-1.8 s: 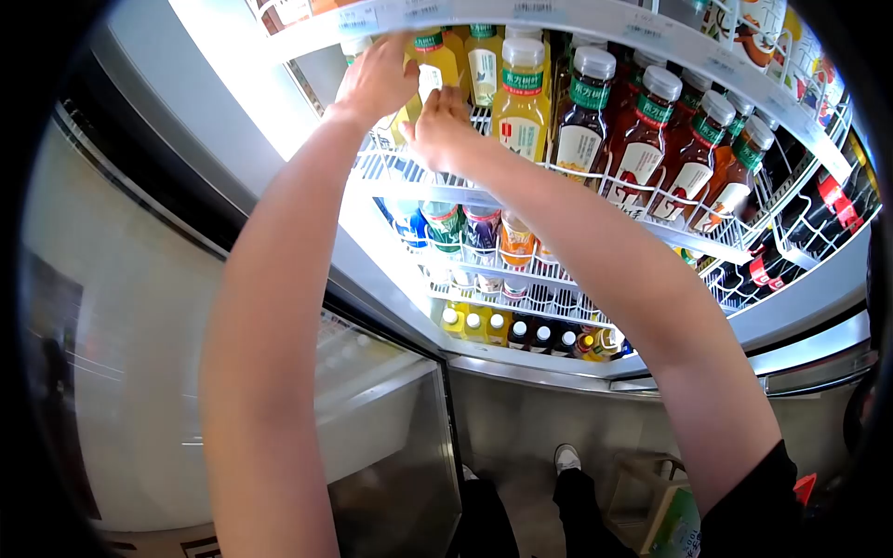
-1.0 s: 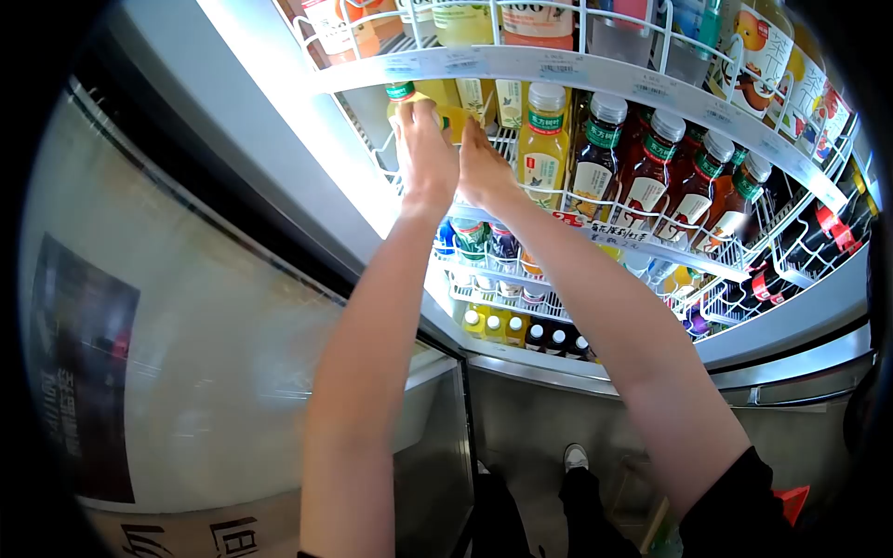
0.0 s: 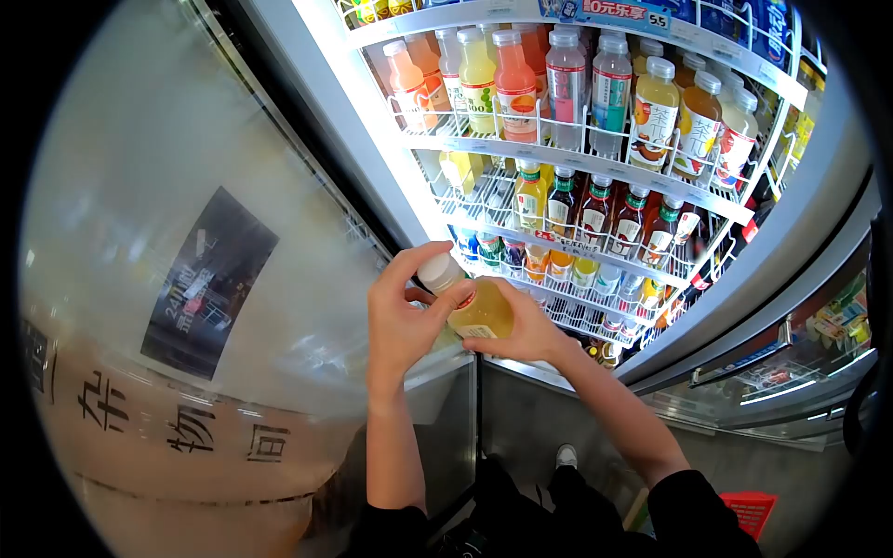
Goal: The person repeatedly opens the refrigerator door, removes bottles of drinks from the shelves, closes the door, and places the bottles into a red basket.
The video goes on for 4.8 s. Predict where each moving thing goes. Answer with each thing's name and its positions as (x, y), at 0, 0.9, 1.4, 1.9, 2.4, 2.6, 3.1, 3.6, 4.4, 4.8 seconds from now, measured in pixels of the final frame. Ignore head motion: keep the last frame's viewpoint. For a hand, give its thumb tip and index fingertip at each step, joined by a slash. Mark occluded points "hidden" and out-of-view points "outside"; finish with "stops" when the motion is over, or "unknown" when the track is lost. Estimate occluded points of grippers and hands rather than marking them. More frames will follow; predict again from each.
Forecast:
glass refrigerator door: (237, 279) (237, 279) (221, 476) (295, 459) (474, 415) (512, 367) (612, 233) (604, 153) (579, 200) (579, 200)
golden tea bottle with leaf label: (472, 303) (453, 453) outside outside outside outside (737, 502) (772, 434) (750, 484) (759, 539)
left hand: (463, 284)/(449, 250) (364, 504)/(298, 497) outside outside outside outside (687, 502)/(677, 498) (738, 383)/(732, 379) (774, 458)/(783, 445) (771, 533)/(786, 520)
right hand: (467, 351)/(469, 288) (443, 459)/(431, 437) outside/(410, 528) outside outside outside (727, 529)/(740, 469) (774, 450)/(772, 407) (716, 495)/(750, 472) (738, 540)/(761, 529)

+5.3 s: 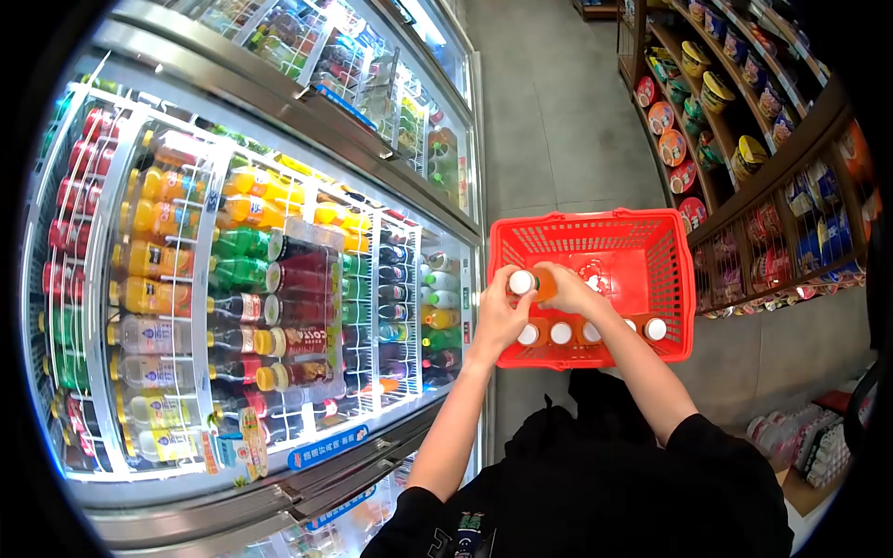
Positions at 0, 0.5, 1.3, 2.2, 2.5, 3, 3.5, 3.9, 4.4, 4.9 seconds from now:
glass refrigerator door: (328, 537) (328, 537) (328, 537) (328, 537) (328, 537) (328, 537) (328, 537) (328, 537) (328, 537) outside
golden tea bottle with leaf label: (536, 283) (535, 300) (527, 303) stops
left hand: (533, 291)/(521, 269) (531, 306)/(528, 285) (432, 420)/(423, 409) outside outside outside outside (350, 544)/(345, 538) (336, 490)/(322, 499) (327, 479)/(338, 502)
right hand: (541, 307)/(537, 264) (551, 310)/(530, 290) (462, 338)/(453, 325) outside unknown

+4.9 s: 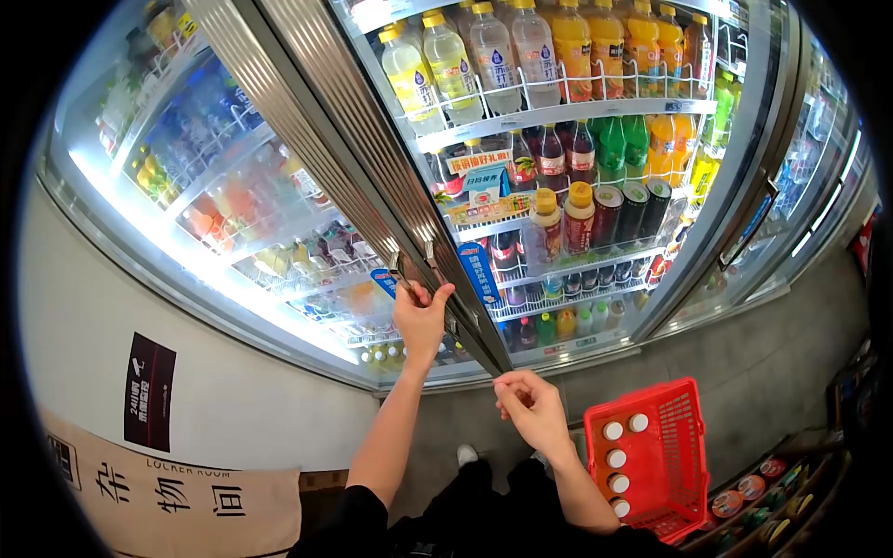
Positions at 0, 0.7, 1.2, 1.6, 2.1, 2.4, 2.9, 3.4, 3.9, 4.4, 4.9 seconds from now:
glass refrigerator door: (258, 223) (279, 297) (259, 360) (236, 403) (199, 436) (198, 445) (195, 456) (194, 438) stops
pale tea bottle with pagoda label: (265, 263) (265, 263) (265, 263) (265, 263) (265, 263) (265, 263) (265, 263) (265, 263) (268, 258) (258, 275) (239, 296)
left hand: (448, 283)/(422, 298) (401, 422)/(393, 441) (342, 526)/(322, 524) (294, 556)/(272, 554) (255, 510)/(231, 502) (259, 447)/(230, 437) (263, 359)/(251, 352) (261, 278)/(250, 260) (260, 261)/(250, 245) (251, 276)/(247, 269) (243, 299)/(234, 287)
right hand: (499, 388)/(496, 385) (417, 381)/(411, 363) (325, 513)/(337, 508) (293, 543)/(292, 535) (321, 506)/(315, 500) (305, 419)/(310, 408) (298, 362)/(306, 352) (283, 296)/(282, 279) (295, 300)/(281, 273) (292, 301)/(283, 276) (272, 309)/(265, 270)

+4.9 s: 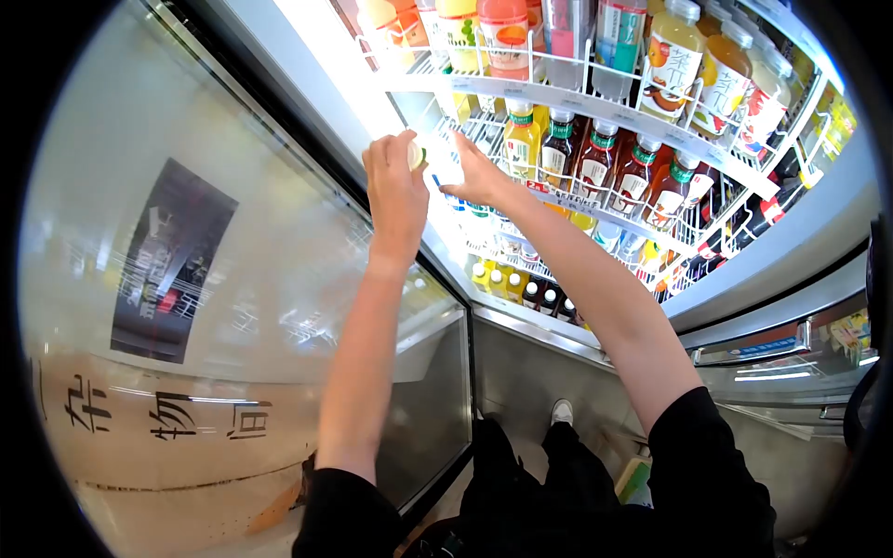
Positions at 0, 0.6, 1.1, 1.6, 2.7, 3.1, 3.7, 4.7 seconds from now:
glass refrigerator door: (223, 300) (223, 300) (223, 300) (223, 320) (484, 264) (526, 145) (579, 82) (638, 198)
pale tea bottle with pagoda label: (414, 156) (490, 308) (481, 402) (482, 515) outside (748, 477) (787, 421) (750, 534)
left hand: (421, 163)/(416, 136) (366, 377)/(303, 346) (374, 468)/(345, 453) outside outside (685, 498)/(682, 479) (752, 351)/(747, 352) (766, 537)/(782, 521)
right hand: (440, 191)/(453, 129) (493, 346)/(471, 299) (488, 440)/(458, 403) (475, 553)/(457, 509) outside/(642, 553) (746, 504)/(748, 457) (790, 444)/(784, 397) (714, 550)/(752, 516)

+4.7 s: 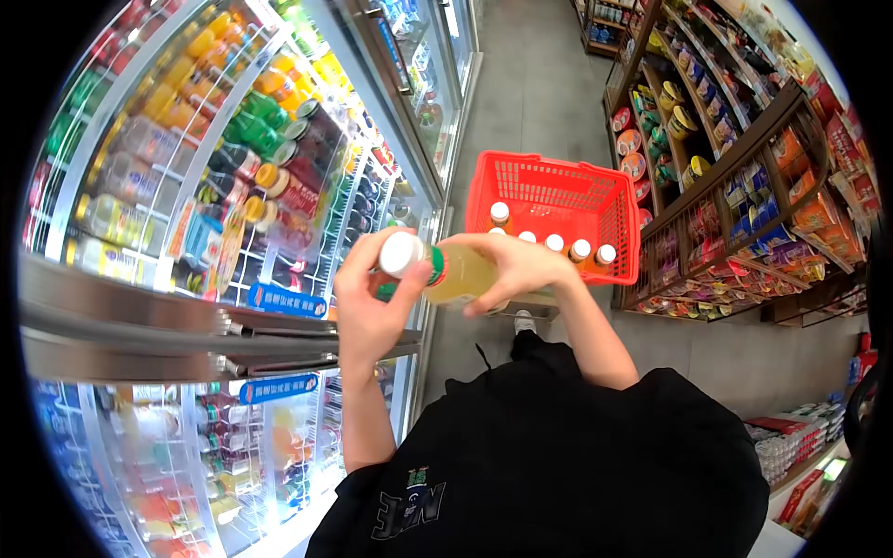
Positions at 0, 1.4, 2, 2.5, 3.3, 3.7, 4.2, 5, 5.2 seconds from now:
glass refrigerator door: (209, 460) (209, 460) (209, 460) (209, 460) (167, 475) (188, 501) (230, 509) outside outside
pale tea bottle with pagoda label: (444, 271) (528, 230) (527, 222) (527, 222) (527, 222) (527, 222) (527, 222) (527, 222) hidden
left hand: (425, 263)/(409, 235) (533, 216)/(526, 207) (376, 337)/(377, 330) (311, 362)/(285, 360) (297, 336)/(302, 357) (306, 349)/(327, 375) (403, 421)/(420, 431) (544, 531)/(534, 557) (564, 557)/outside
right hand: (472, 314)/(438, 257) (519, 218)/(515, 226) (409, 203)/(402, 201) (272, 340)/(272, 316) (269, 351)/(293, 339) (271, 353)/(293, 343) (323, 393)/(341, 408) (511, 543)/(519, 537) outside

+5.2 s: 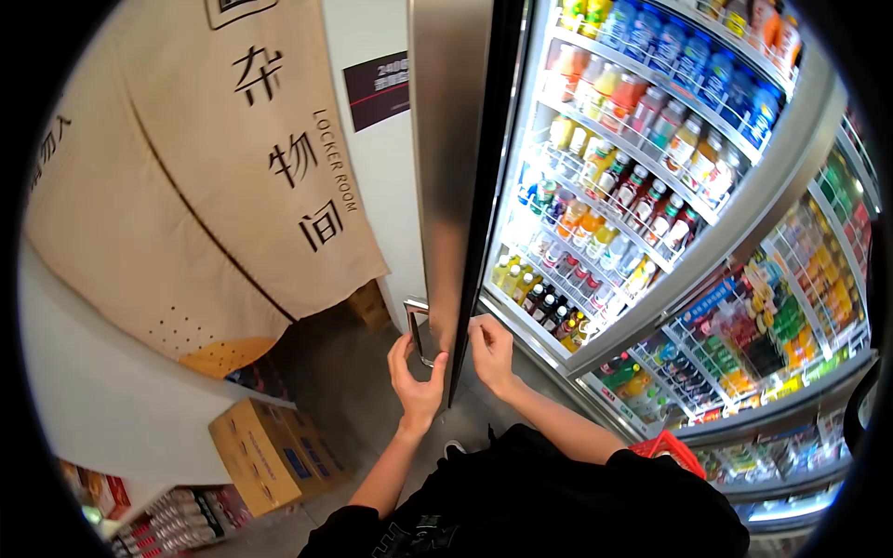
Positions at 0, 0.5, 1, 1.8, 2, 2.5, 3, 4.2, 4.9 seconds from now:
glass refrigerator door: (453, 174) (368, 148) (317, 145) (339, 143) stops
pale tea bottle with pagoda label: (562, 133) (562, 133) (562, 133) (562, 133) (562, 133) (562, 133) (564, 134) (549, 128) (543, 169)
left hand: (439, 354)/(408, 336) (479, 279)/(474, 251) (483, 223)/(457, 192) (554, 154)/(548, 145) (562, 149)/(557, 140) (561, 137)/(562, 123) (562, 129)/(563, 116) (540, 134)/(548, 125) (555, 143)/(549, 116)
right hand: (472, 321)/(469, 330) (454, 271)/(448, 252) (500, 221)/(494, 206) (551, 186)/(555, 176) (562, 171)/(570, 161) (553, 165)/(565, 148) (554, 170)/(561, 145) (551, 172)/(563, 146) (535, 179)/(548, 163)

